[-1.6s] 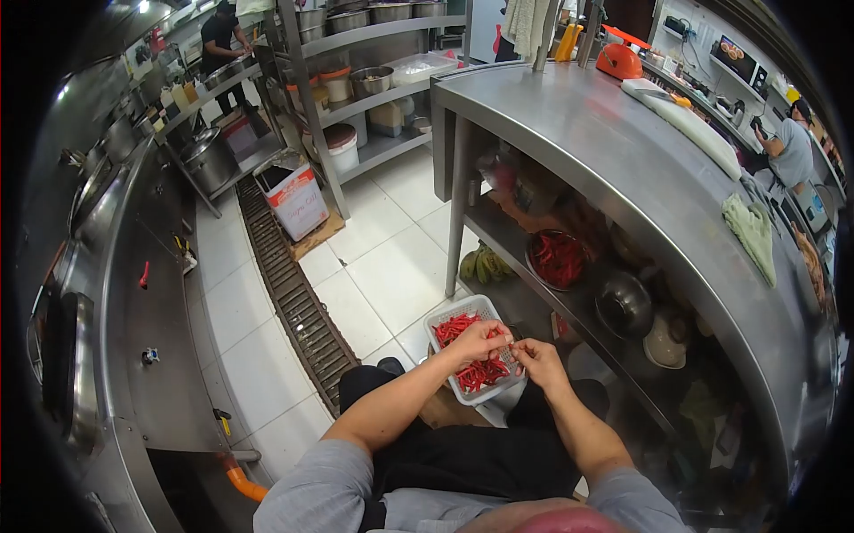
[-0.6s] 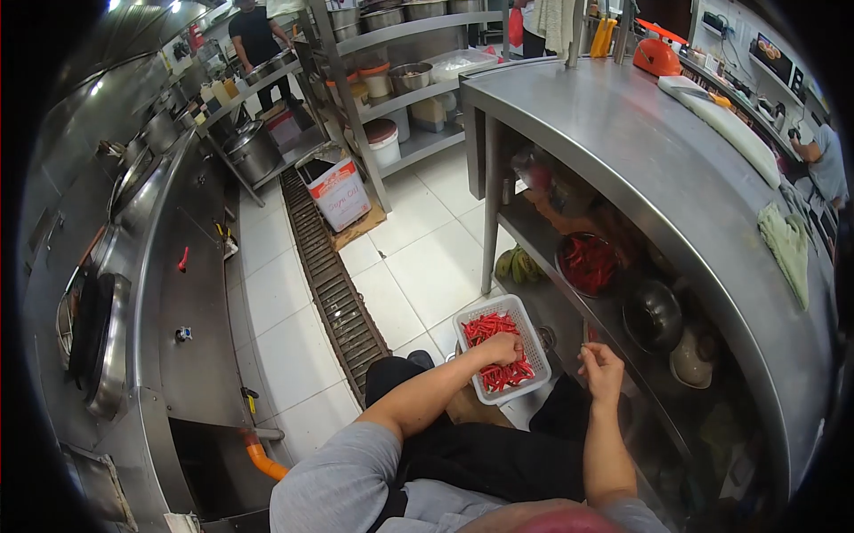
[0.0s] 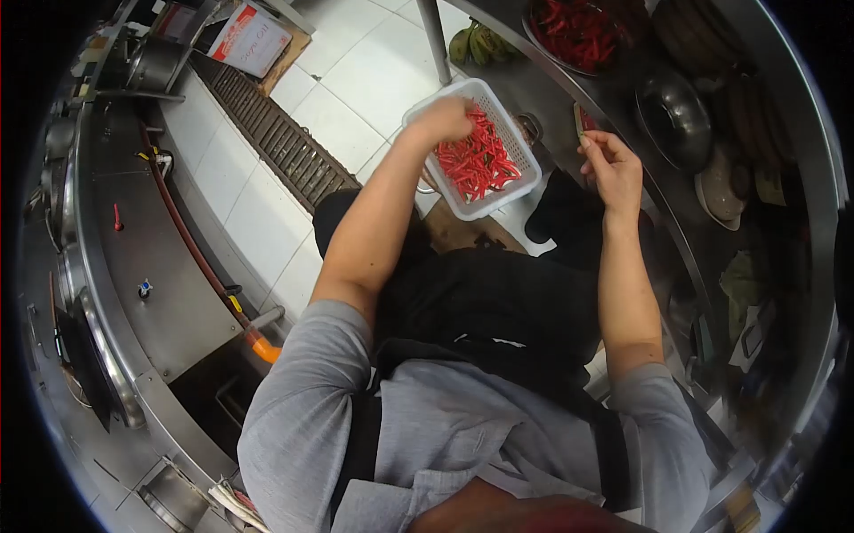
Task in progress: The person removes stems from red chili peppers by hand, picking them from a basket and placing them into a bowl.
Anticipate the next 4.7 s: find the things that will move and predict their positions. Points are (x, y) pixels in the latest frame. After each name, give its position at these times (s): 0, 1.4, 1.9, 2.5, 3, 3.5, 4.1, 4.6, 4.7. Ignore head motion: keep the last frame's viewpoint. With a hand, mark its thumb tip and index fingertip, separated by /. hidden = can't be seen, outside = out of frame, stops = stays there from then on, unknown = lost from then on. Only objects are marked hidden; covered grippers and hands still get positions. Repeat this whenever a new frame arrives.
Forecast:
red chili pepper: hidden hidden (591, 19) (510, 136) (507, 130) (536, 108) (514, 123) (523, 116) (521, 113)
left hand: (465, 125)/(470, 118) (461, 108)/(467, 87) (462, 109)/(469, 89) (504, 119)/(506, 120) (498, 107)/(497, 111) (509, 109)/(510, 111) (513, 113)/(513, 117) (511, 108)/(514, 106) (511, 105)/(515, 104)
right hand: (584, 138)/(581, 134) (544, 2)/outside outside/(591, 1) (503, 125)/(507, 130) (514, 135)/(507, 119) (541, 116)/(538, 107) (524, 126)/(521, 125) (533, 121)/(528, 122) (534, 121)/(529, 118)

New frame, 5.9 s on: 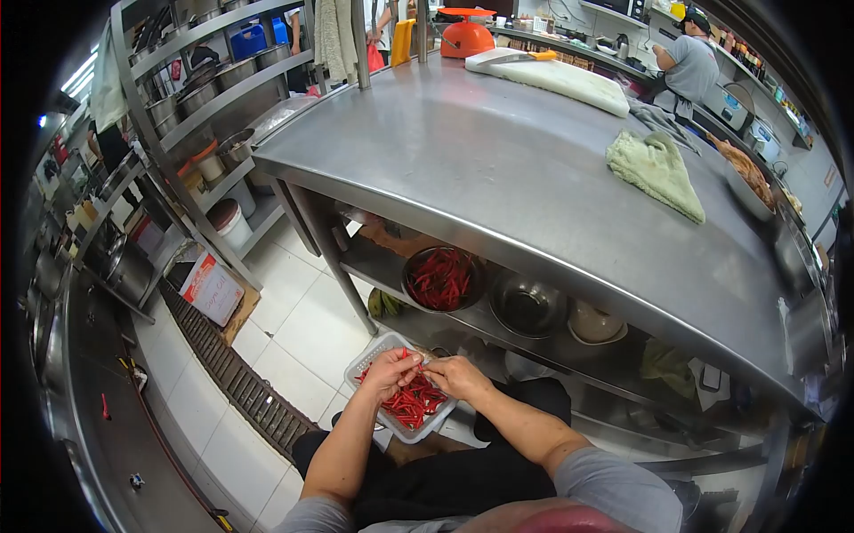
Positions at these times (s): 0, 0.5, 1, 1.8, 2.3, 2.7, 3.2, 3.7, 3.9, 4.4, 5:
red chili pepper: (406, 356) (400, 362) (392, 364) (399, 370) (403, 374) (405, 377) hidden hidden hidden hidden hidden
left hand: (417, 353)/(419, 357) (404, 339)/(404, 345) (395, 340)/(399, 348) (404, 352)/(405, 355) (411, 355)/(411, 356) (415, 360)/(414, 362) (414, 382)/(412, 375) (407, 375)/(405, 360) (410, 375)/(406, 362) (401, 370)/(400, 354) (402, 369)/(401, 352)
right hand: (427, 372)/(426, 368) (468, 360)/(467, 354) (546, 309)/(551, 310) (521, 377)/(524, 377) (526, 382)/(527, 379) (528, 381)/(528, 378) (528, 381)/(529, 379) (523, 378)/(527, 378) (520, 373)/(524, 378) (461, 242)/(466, 228) (455, 244)/(460, 241)

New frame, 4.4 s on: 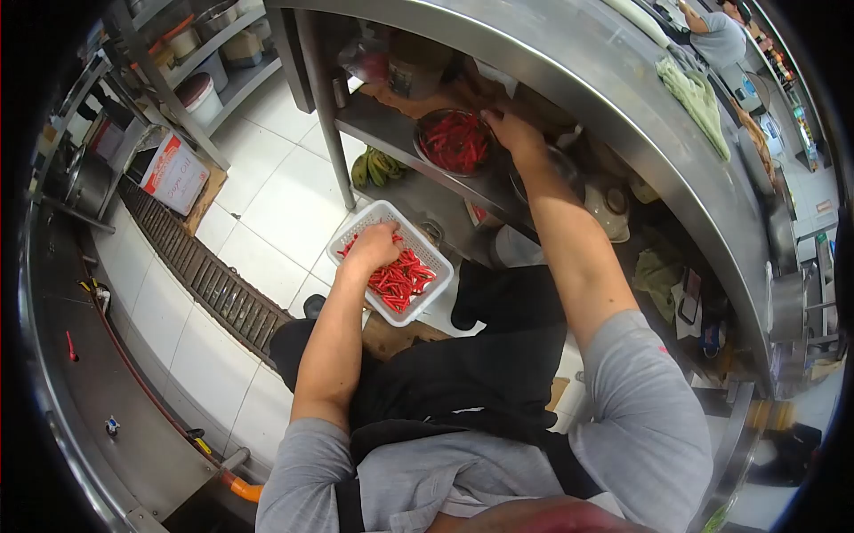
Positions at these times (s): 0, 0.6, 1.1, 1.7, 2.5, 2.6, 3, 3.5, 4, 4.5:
red chili pepper: hidden hidden (454, 169) (436, 249) (437, 245) (439, 245) (439, 243) (411, 232) hidden hidden
left hand: (399, 241)/(396, 224) (400, 240)/(398, 222) (428, 223)/(427, 208) (434, 243)/(434, 241) (434, 231)/(436, 234) (433, 235)/(434, 233) (433, 235)/(437, 231) (410, 215)/(411, 217) (423, 226)/(422, 226) (414, 220)/(414, 221)
right hand: (485, 108)/(490, 96) (475, 110)/(480, 108) (458, 151)/(459, 146) (449, 252)/(446, 249) (450, 254)/(447, 245) (448, 251)/(444, 244) (448, 248)/(445, 244) (481, 239)/(476, 231) (554, 155)/(556, 150) (443, 139)/(455, 127)

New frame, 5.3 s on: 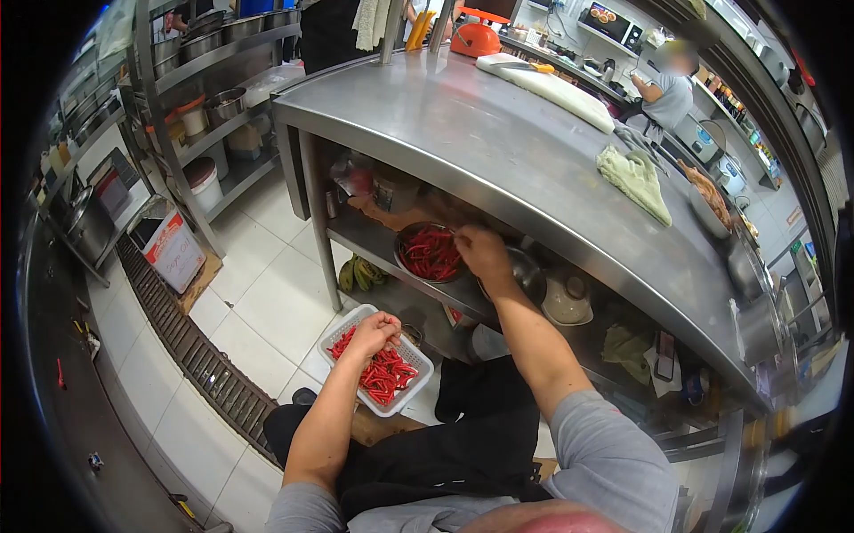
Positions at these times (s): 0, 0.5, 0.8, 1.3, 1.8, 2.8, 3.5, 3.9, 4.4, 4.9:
red chili pepper: (447, 235) (411, 331) (405, 329) (412, 327) (412, 329) (393, 331) (385, 333) (385, 336) (387, 337) hidden
left hand: (396, 324)/(398, 322) (409, 328)/(410, 324) (406, 327)/(404, 324) (410, 321)/(413, 320) (411, 327)/(414, 322) (391, 316)/(397, 315) (391, 314)/(392, 315) (391, 317)/(393, 317) (393, 318)/(395, 318) (375, 342)/(374, 337)
right hand: (456, 236)/(458, 233) (420, 337)/(420, 335) (413, 333)/(412, 332) (422, 330)/(416, 327) (420, 332)/(414, 333) (414, 346)/(410, 340) (413, 345)/(411, 340) (413, 346)/(411, 341) (412, 346)/(411, 341) (469, 314)/(469, 311)

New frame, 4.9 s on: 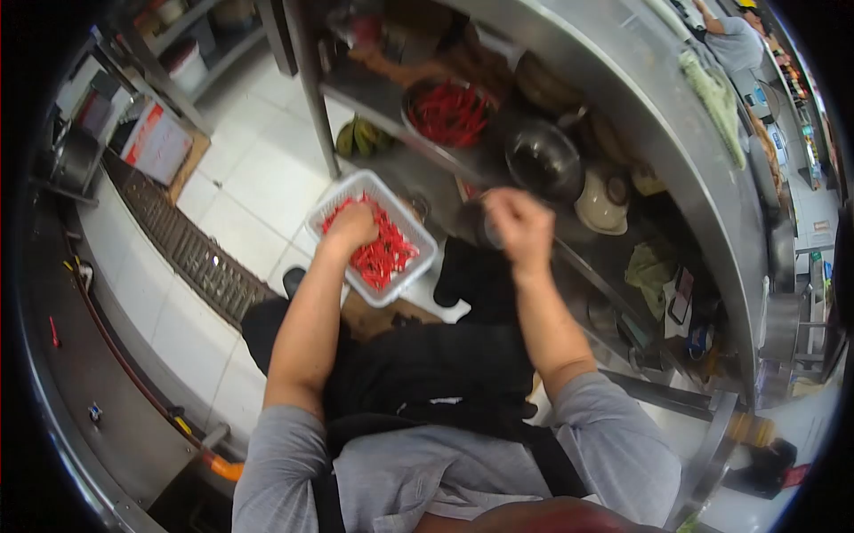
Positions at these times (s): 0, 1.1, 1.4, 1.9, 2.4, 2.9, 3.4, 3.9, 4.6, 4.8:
red chili pepper: hidden hidden hidden (485, 92) (402, 208) (401, 205) (419, 197) (403, 221) hidden hidden
left hand: (372, 219)/(371, 213) (346, 184)/(342, 165) (350, 183)/(348, 165) (354, 191)/(352, 172) (400, 203)/(404, 199) (400, 203)/(397, 197) (415, 193)/(418, 190) (403, 204)/(403, 210) (359, 228)/(355, 213) (228, 483)/(113, 240)
right hand: (494, 198)/(493, 193) (490, 87)/(471, 73) (485, 86)/(480, 81) (503, 77)/(503, 70) (416, 214)/(416, 209) (409, 214)/(412, 212) (430, 202)/(423, 202) (416, 227)/(415, 224) (593, 174)/(595, 159) (724, 311)/(726, 279)

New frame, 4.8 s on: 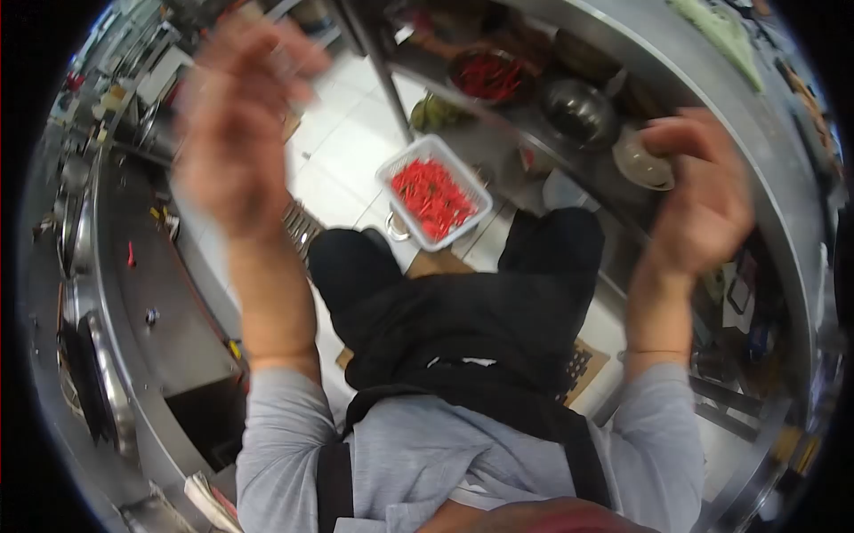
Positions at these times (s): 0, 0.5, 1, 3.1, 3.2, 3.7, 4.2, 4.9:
red chili pepper: hidden hidden hidden hidden hidden hidden (456, 114) (458, 159)

